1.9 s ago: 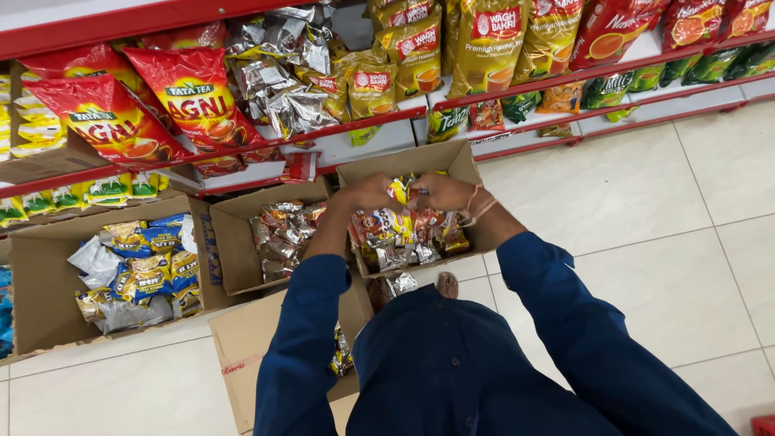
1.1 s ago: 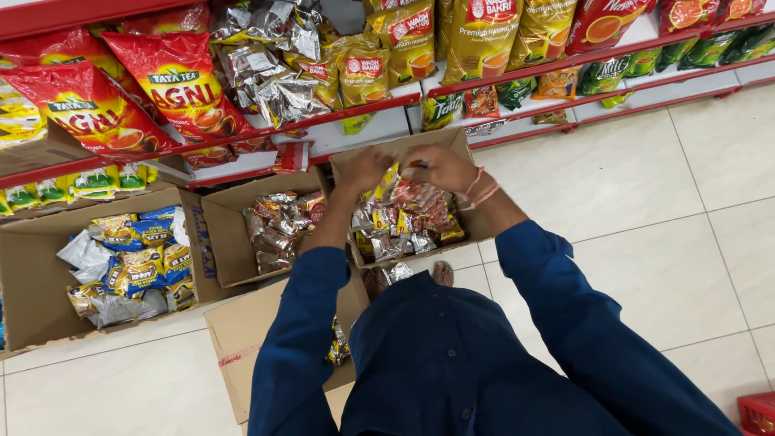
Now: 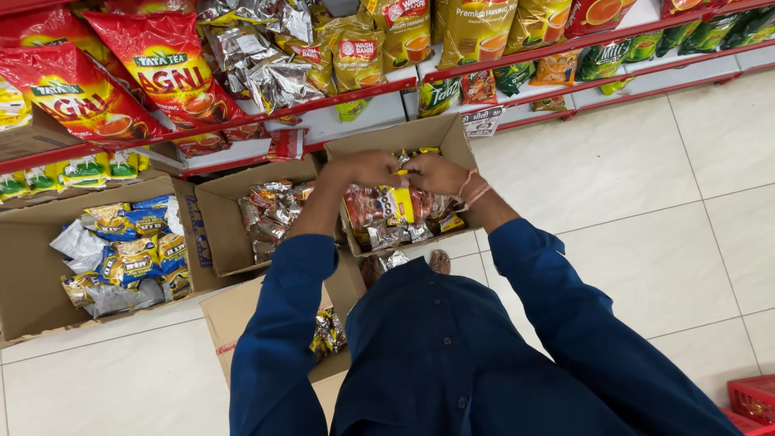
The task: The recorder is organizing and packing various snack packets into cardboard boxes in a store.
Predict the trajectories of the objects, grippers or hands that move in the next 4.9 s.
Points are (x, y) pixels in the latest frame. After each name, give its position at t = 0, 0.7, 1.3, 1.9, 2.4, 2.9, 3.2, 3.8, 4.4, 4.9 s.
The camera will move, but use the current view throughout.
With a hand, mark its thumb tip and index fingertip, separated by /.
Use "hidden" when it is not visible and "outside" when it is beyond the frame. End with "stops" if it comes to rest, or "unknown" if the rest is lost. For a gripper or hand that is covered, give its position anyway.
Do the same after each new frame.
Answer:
strip of Chocos packets: (424, 203) (418, 194) (416, 205) (416, 193) (410, 192) (411, 204) (406, 199) (412, 189) (425, 198) (418, 194)
Chocos packet: (380, 203) (379, 196) (369, 200) (356, 174) hidden hidden hidden hidden hidden hidden
left hand: (404, 189)/(391, 181) (388, 174)/(388, 172) (388, 197)/(382, 182) (375, 167)/(367, 156) (391, 143)/(389, 164) (387, 173)/(386, 172) (369, 178)/(371, 172) (388, 166)/(386, 160) (394, 184)/(383, 179) (382, 182)/(375, 172)
right hand: (402, 182)/(404, 181) (405, 169)/(400, 172) (402, 197)/(401, 189) (407, 176)/(403, 176) (395, 183)/(392, 185) (390, 192)/(393, 147) (401, 184)/(397, 180) (404, 165)/(400, 165) (403, 181)/(403, 175) (399, 185)/(393, 174)

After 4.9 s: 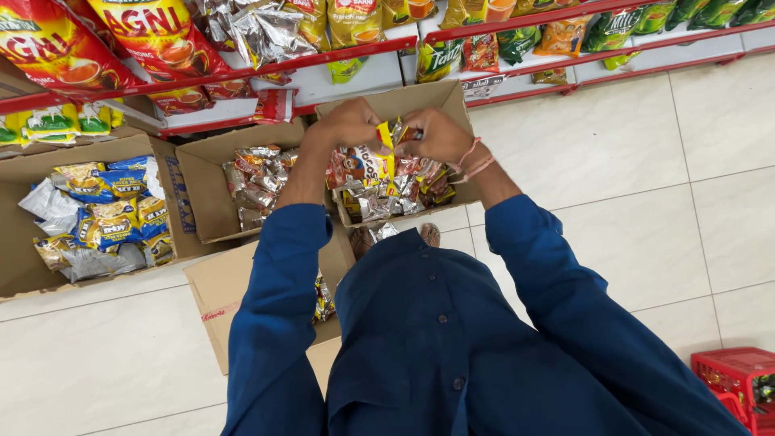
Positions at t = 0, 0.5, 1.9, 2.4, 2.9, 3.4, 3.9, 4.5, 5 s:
strip of Chocos packets: (418, 167) (417, 155) (418, 152) (424, 155) (419, 160) (424, 170) (428, 165) (423, 157) (422, 151)
Chocos packet: (363, 163) (347, 147) hidden hidden hidden hidden hidden hidden hidden
Chocos packet: hidden hidden (399, 115) (386, 143) (369, 150) (368, 157) (351, 146) hidden hidden
left hand: (380, 152)/(373, 141) (357, 135)/(354, 121) (392, 126)/(393, 118) (381, 125)/(382, 74) (379, 148)/(378, 123) (378, 169)/(371, 148) (365, 154)/(356, 133) (404, 154)/(397, 135) (386, 114)/(381, 113)
right hand: (398, 157)/(393, 144) (408, 137)/(409, 129) (412, 125)/(411, 84) (406, 125)/(403, 126) (402, 153)/(400, 135) (403, 162)/(397, 149) (415, 152)/(408, 146) (409, 140)/(405, 133) (419, 140)/(414, 130)

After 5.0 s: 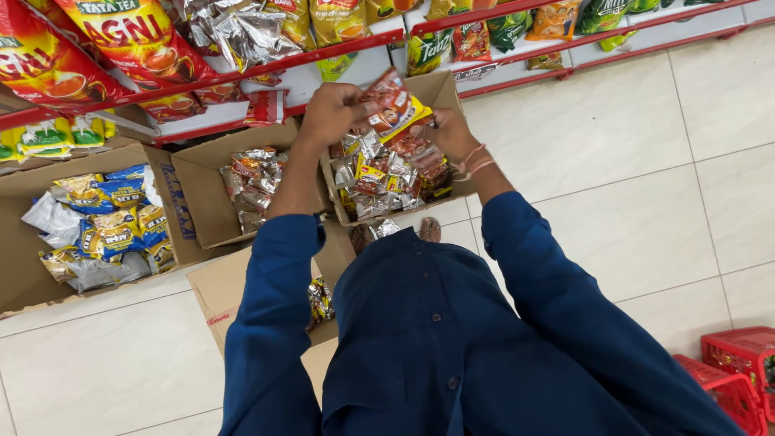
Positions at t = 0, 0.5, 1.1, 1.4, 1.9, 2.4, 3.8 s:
Chocos packet: (392, 107) (373, 151) (370, 144) (365, 156) (348, 156) (357, 146) hidden
left hand: (376, 109)/(371, 107) (381, 119)/(389, 100) (379, 110)/(377, 114) (387, 147)/(384, 137) (366, 142)/(364, 132) (378, 127)/(372, 116) (389, 122)/(382, 115)
right hand: (411, 134)/(406, 124) (396, 140)/(385, 130) (390, 113)/(394, 121) (389, 124)/(394, 125) (399, 144)/(396, 135) (399, 134)/(396, 125) (398, 121)/(386, 118)

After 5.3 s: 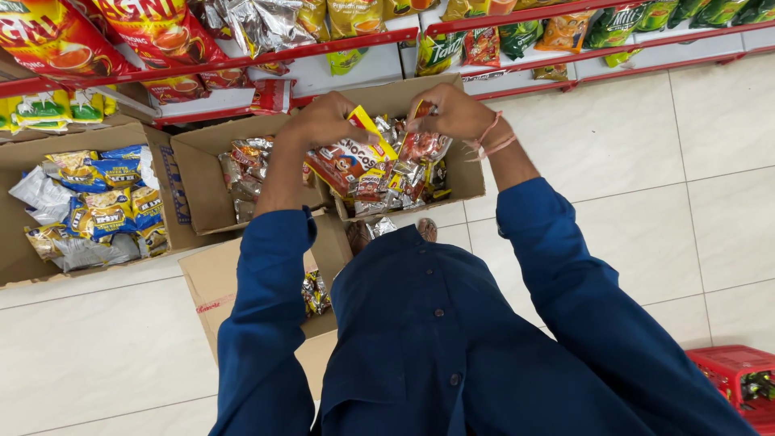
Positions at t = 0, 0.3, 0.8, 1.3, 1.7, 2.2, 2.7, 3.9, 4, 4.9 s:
strip of Chocos packets: (424, 140) (432, 143) (395, 175) (419, 172) (421, 170) (425, 163) (426, 173) (425, 155) (415, 163) (424, 167)
Chocos packet: hidden hidden hidden (373, 176) (374, 176) (374, 164) (368, 180) (379, 146) hidden hidden
left hand: (373, 142)/(367, 135) (361, 134)/(351, 127) (402, 132)/(403, 137) (387, 162)/(392, 159) (380, 152)/(385, 148) (392, 132)/(388, 134) (384, 176)/(377, 163) (383, 120)/(381, 121) (389, 115)/(388, 130) (365, 161)/(375, 152)
right hand: (406, 133)/(406, 130) (416, 132)/(416, 129) (391, 159)/(384, 159) (409, 157)/(393, 137) (397, 148)/(396, 145) (399, 134)/(403, 142) (393, 155)/(396, 145) (407, 138)/(401, 136) (399, 150)/(394, 147) (403, 143)/(403, 148)

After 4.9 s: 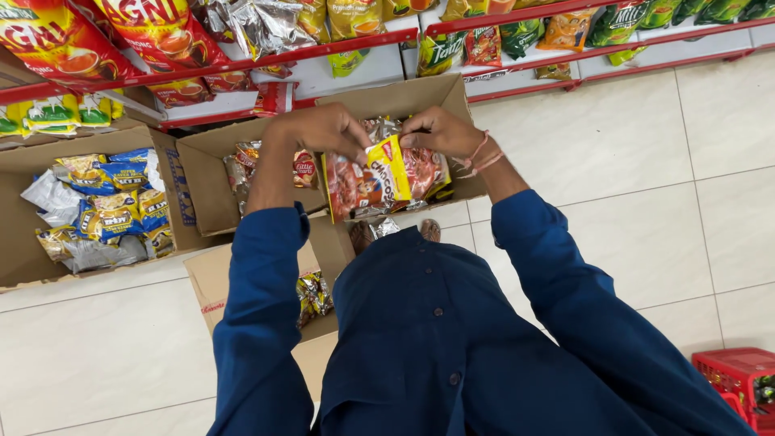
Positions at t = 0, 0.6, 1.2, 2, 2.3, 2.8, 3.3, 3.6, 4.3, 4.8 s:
strip of Chocos packets: (424, 167) (416, 169) (427, 175) (439, 151) (418, 153) (391, 169) (411, 169) (416, 174) (422, 171) (425, 176)
Chocos packet: (367, 178) (361, 170) (361, 176) (337, 161) (354, 155) hidden hidden hidden hidden hidden
Chocos packet: hidden hidden hidden hidden hidden hidden (381, 149) (367, 167) (362, 174) (363, 184)
left hand: (365, 161)/(374, 152) (386, 142)/(383, 141) (385, 169)/(372, 159) (354, 149)/(353, 141) (372, 140)/(369, 132) (396, 144)/(387, 147) (383, 128)/(387, 131) (356, 139)/(372, 133) (390, 145)/(392, 145) (388, 175)/(378, 163)
right hand: (402, 143)/(402, 148) (394, 141)/(400, 141) (396, 165)/(399, 153) (416, 134)/(420, 128) (404, 140)/(403, 132) (389, 143)/(382, 144) (410, 158)/(392, 110) (398, 153)/(391, 150) (396, 150)/(395, 152) (401, 164)/(400, 156)

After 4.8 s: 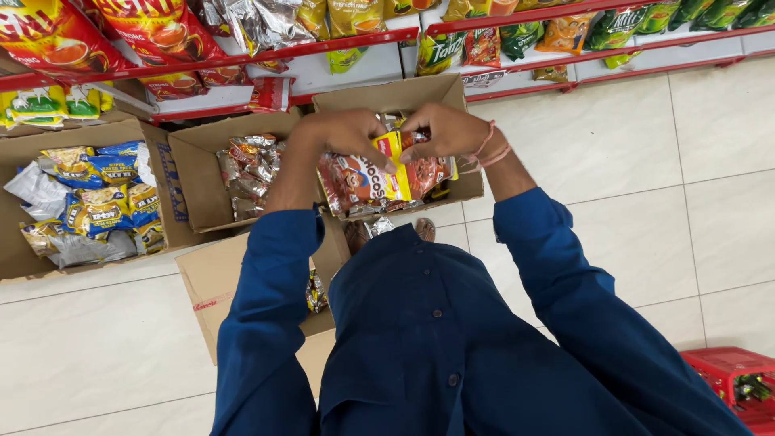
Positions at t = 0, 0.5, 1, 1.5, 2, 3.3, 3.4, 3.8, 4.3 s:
strip of Chocos packets: (427, 172) (422, 166) (433, 150) (400, 163) (419, 175) (426, 176) (422, 174) (426, 163) (439, 147)
Chocos packet: (364, 178) (361, 169) (348, 155) hidden hidden hidden hidden hidden hidden
Chocos packet: hidden hidden hidden hidden (363, 176) (363, 172) (359, 171) (355, 167) (329, 155)
left hand: (390, 169)/(379, 158) (387, 161)/(386, 149) (371, 139)/(369, 131) (400, 137)/(394, 140) (380, 153)/(390, 150) (387, 170)/(375, 160) (384, 166)/(377, 155) (383, 152)/(383, 144) (361, 135)/(358, 127)
right hand: (403, 159)/(402, 150) (399, 158)/(401, 148) (416, 129)/(413, 126) (387, 148)/(385, 142) (399, 160)/(396, 148) (398, 172)/(401, 156) (398, 168)/(399, 152) (399, 155)/(404, 145) (422, 137)/(425, 127)

